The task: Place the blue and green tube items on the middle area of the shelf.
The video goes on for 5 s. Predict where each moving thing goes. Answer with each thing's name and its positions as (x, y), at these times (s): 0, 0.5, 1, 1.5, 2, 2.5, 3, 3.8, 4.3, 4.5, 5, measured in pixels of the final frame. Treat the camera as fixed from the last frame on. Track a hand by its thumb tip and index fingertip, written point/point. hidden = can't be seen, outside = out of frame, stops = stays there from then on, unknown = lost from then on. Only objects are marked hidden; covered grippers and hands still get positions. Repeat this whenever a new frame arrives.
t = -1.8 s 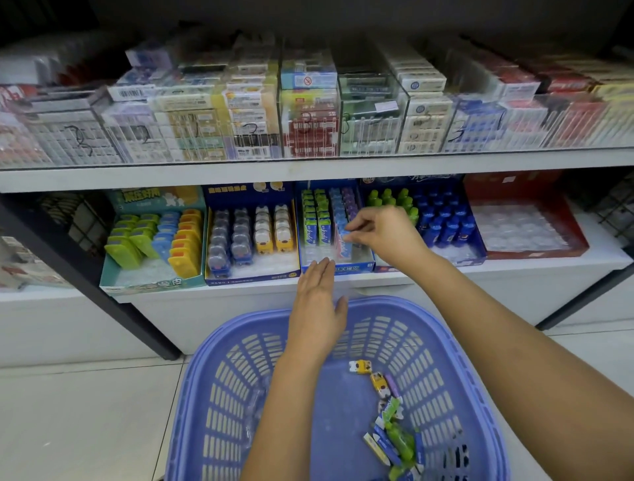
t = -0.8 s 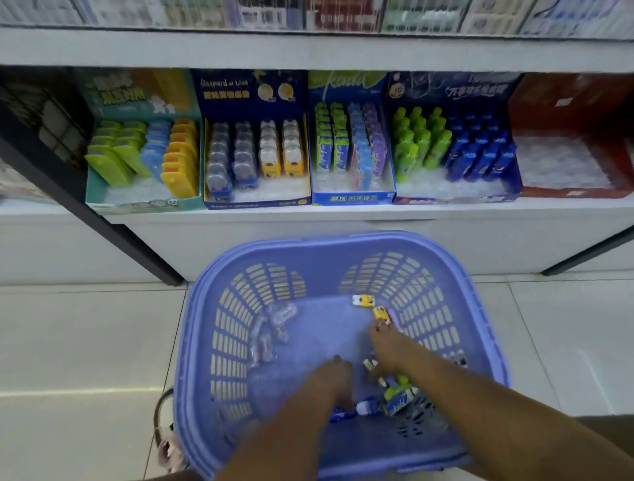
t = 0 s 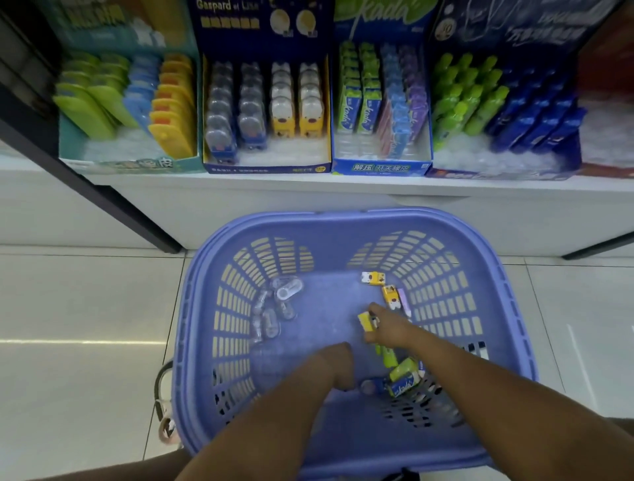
purple and yellow stick eraser: (367, 321) (381, 297) (409, 254) (422, 221) (491, 134) (432, 117) (421, 133) stops
green bottle-shaped eraser: (387, 355) (381, 331) (404, 315) (402, 291) (359, 254) (346, 243) (340, 239) (500, 136) (474, 126) (469, 128) (475, 120)
blue bottle-shaped eraser: (341, 364) (336, 344) (374, 306) (356, 270) (331, 256) (330, 259) (317, 246) (334, 244) (348, 217) (363, 219) (393, 240)
green and blue stick eraser: hidden hidden hidden hidden (365, 210) (352, 209) (348, 205) (363, 216) (388, 211) (413, 211) (424, 226)
green and blue stick eraser: hidden hidden hidden hidden (346, 199) (334, 197) (324, 195) (340, 195) (367, 189) (387, 191) (415, 220)
left hand: (347, 380)/(345, 362) (344, 343)/(341, 347) (387, 269)/(404, 270) (367, 220)/(392, 215) (348, 211)/(360, 209) (333, 212)/(349, 213) (328, 207)/(339, 204) (351, 207)/(361, 203) (374, 201)/(373, 192) (402, 207)/(398, 195) (439, 252)/(418, 226)
right hand: (361, 336)/(365, 311) (366, 305)/(371, 305) (376, 253)/(374, 250) (399, 188)/(361, 180) (492, 98)/(448, 106) (425, 114)/(432, 99) (418, 131)/(420, 117) (480, 140)/(507, 105) (466, 129)/(481, 106) (461, 132)/(475, 109) (395, 240)/(380, 218)

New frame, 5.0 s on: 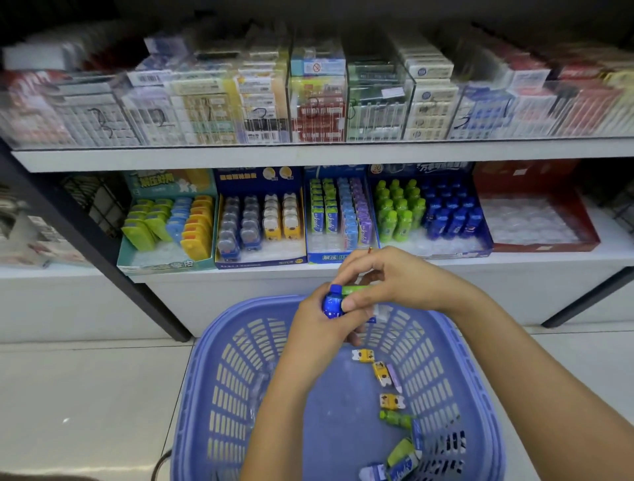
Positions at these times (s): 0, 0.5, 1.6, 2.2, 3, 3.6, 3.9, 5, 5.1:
blue bottle-shaped eraser: (334, 303) (414, 227) (478, 233) stops
green and blue stick eraser: (365, 297) (373, 307) (347, 281) (350, 219) (326, 221) (323, 227) stops
green and blue stick eraser: hidden hidden (334, 272) (294, 266) (295, 279) (304, 283) (301, 282) (351, 204) (343, 208)
green and blue stick eraser: (357, 291) (354, 291) (319, 276) (282, 272) (281, 278) (290, 275) (289, 273) (300, 270) (303, 271)
left hand: (373, 311)/(361, 295) (375, 296)/(374, 291) (336, 269)/(343, 267) (277, 265)/(292, 263) (278, 275)/(284, 271) (276, 271)/(288, 271) (271, 273)/(284, 270) (286, 274)/(296, 266) (290, 275)/(299, 268)
right hand: (338, 304)/(329, 290) (419, 226)/(420, 215) (355, 285)/(359, 283) (357, 217)/(345, 218) (329, 212)/(312, 210) (323, 222)/(317, 214) (310, 224)/(313, 207) (341, 193)/(340, 184) (332, 205)/(339, 192)

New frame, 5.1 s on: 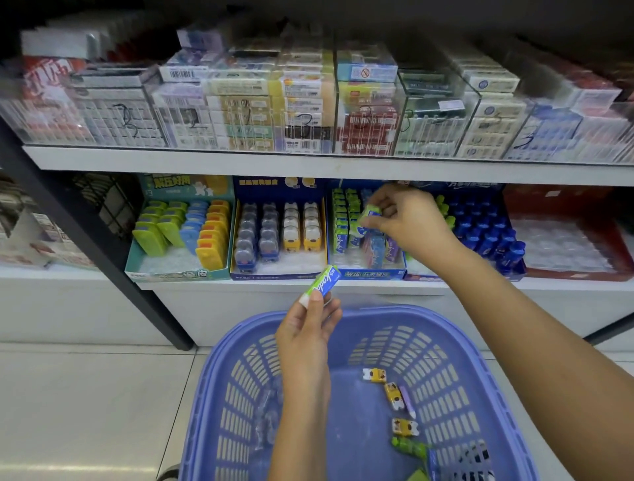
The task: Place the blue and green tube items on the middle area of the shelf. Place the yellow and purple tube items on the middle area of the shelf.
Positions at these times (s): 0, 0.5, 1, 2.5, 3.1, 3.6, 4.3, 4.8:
green and blue stick eraser: (366, 221) (358, 235) (356, 240) stops
green and blue stick eraser: (320, 286) (326, 286) (329, 287) (342, 249) stops
yellow dog eraser: (374, 375) (374, 375) (374, 375) (374, 375) (381, 374) (354, 390) (346, 356) (321, 337)
yellow dog eraser: (394, 397) (394, 397) (394, 397) (394, 397) (388, 401) (383, 404) (360, 359) (339, 331)
yellow dog eraser: (405, 427) (405, 427) (405, 427) (405, 427) (405, 427) (400, 403) (393, 366) (400, 347)
purple and yellow stick eraser: (408, 402) (408, 402) (408, 402) (408, 402) hidden hidden (375, 360) (368, 330)
left hand: (314, 293)/(323, 285) (320, 294)/(321, 287) (327, 296)/(322, 289) (365, 376)/(364, 348) (370, 386)/(379, 367) (355, 394)/(344, 395) (370, 360)/(372, 363) (355, 323)/(355, 324)
right hand: (360, 219)/(367, 206) (362, 230)/(361, 216) (353, 239)/(352, 228) (389, 363)/(380, 345) (394, 414)/(394, 376) (375, 394)/(386, 374) (371, 381)/(374, 365) (371, 341)/(370, 337)

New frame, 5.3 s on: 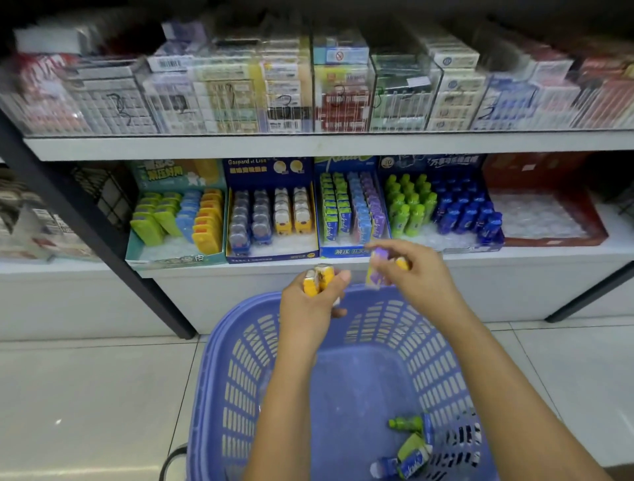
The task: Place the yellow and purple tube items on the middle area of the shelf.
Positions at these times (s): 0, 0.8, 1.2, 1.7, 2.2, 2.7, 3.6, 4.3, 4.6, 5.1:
yellow dog eraser: (312, 285) (322, 282) (323, 282) (284, 280) (242, 281) (241, 282) (254, 272) (263, 280) (272, 281) (285, 277)
yellow dog eraser: (326, 277) (334, 278) (340, 277) (293, 273) (251, 274) (249, 273) (290, 257) (303, 227) stops
yellow dog eraser: (401, 264) (399, 217) (380, 245) (328, 224) (281, 221) (281, 230) stops
purple and yellow stick eraser: (376, 268) (378, 231) hidden hidden hidden hidden (380, 233) stops
left hand: (344, 271)/(341, 272) (343, 275)/(344, 275) (361, 270)/(354, 269) (306, 262)/(306, 264) (256, 271)/(260, 266) (256, 270)/(260, 267) (272, 261)/(272, 256) (248, 258)/(272, 272) (259, 259)/(274, 269) (259, 257)/(295, 268)
right hand: (369, 260)/(361, 246) (375, 229)/(377, 222) (373, 238)/(359, 216) (322, 228)/(314, 217) (290, 221)/(284, 207) (283, 227)/(284, 219) (297, 245)/(286, 244) (303, 220)/(305, 212) (304, 226)/(307, 217) (280, 286)/(277, 263)

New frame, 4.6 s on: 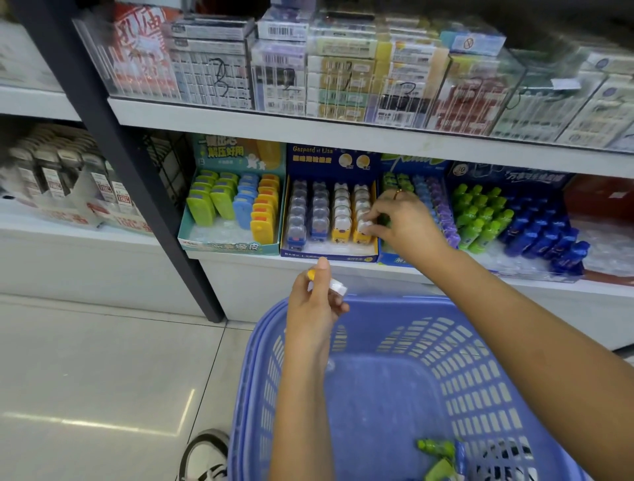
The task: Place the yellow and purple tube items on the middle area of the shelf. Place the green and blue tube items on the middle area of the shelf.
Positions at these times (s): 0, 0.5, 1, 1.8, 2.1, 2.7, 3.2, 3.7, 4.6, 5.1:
yellow dog eraser: (327, 282) (345, 281) (364, 240) stops
green bottle-shaped eraser: (436, 447) (436, 447) (436, 447) (436, 447) (436, 447) (433, 432) (430, 419) (454, 346) (536, 234) (505, 240)
green and blue stick eraser: (461, 457) (461, 457) (461, 457) (461, 457) (461, 457) hidden hidden (442, 368) (448, 338) (463, 326)
green and blue stick eraser: outside outside outside outside outside (446, 468) (435, 451) (420, 396) (442, 351) (459, 332)
flat lime green eraser case: (440, 471) (440, 471) (440, 471) (440, 471) (440, 471) (429, 449) (420, 431) (429, 340) (430, 305) (445, 289)
blue and gray dog eraser: outside outside outside outside outside (427, 479) (423, 472) (449, 407) (481, 352) (505, 331)
left hand: (322, 258)/(334, 271) (322, 256)/(359, 274) (359, 277)/(343, 244) (379, 329)/(380, 319) outside/(422, 478) outside/(414, 480) (424, 462)/(421, 465) (416, 370)/(427, 360) (438, 319)/(438, 306) (454, 307)/(450, 289)
right hand: (366, 227)/(369, 218) (348, 292)/(347, 267) (369, 235)/(370, 224) (410, 319)/(400, 307) (458, 457)/(427, 423) unknown

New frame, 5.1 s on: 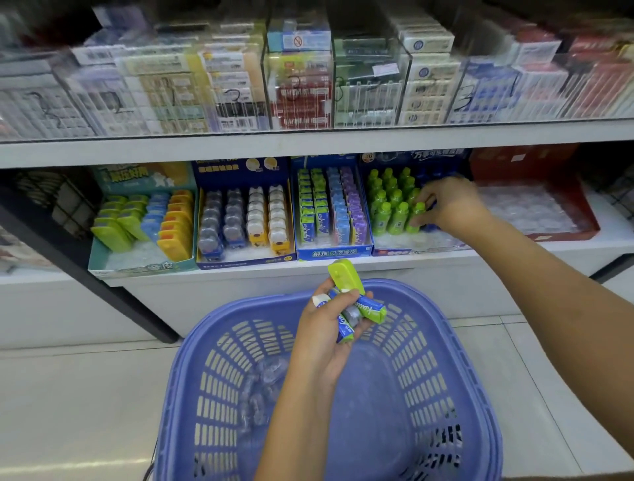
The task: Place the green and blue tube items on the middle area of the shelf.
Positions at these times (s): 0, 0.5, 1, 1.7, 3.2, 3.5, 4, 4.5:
green and blue stick eraser: (369, 308) (344, 299) (352, 281) (326, 229) (319, 227) (319, 227) hidden hidden
green and blue stick eraser: (337, 319) (315, 322) (278, 320) (273, 318) (326, 231) (320, 229) (317, 236) (283, 240)
flat lime green eraser case: (346, 277) (309, 279) (277, 280) (271, 276) (251, 275) (251, 275) (246, 271) (171, 297)
blue and gray dog eraser: (352, 314) (326, 318) (287, 318) (272, 308) (258, 306) (256, 304) (228, 313) (102, 339)
left hand: (359, 292)/(355, 275) (329, 286)/(323, 272) (288, 280)/(284, 271) (271, 279)/(276, 272) (259, 275)/(262, 266) (260, 275)/(261, 268) (255, 270)/(255, 264) (195, 297)/(190, 285)
right hand: (409, 226)/(417, 206) (379, 259)/(371, 279) (361, 283)/(364, 265) (323, 223)/(320, 211) (329, 225)/(330, 213) (326, 222)/(329, 213) (322, 229)/(320, 221) (193, 293)/(178, 274)

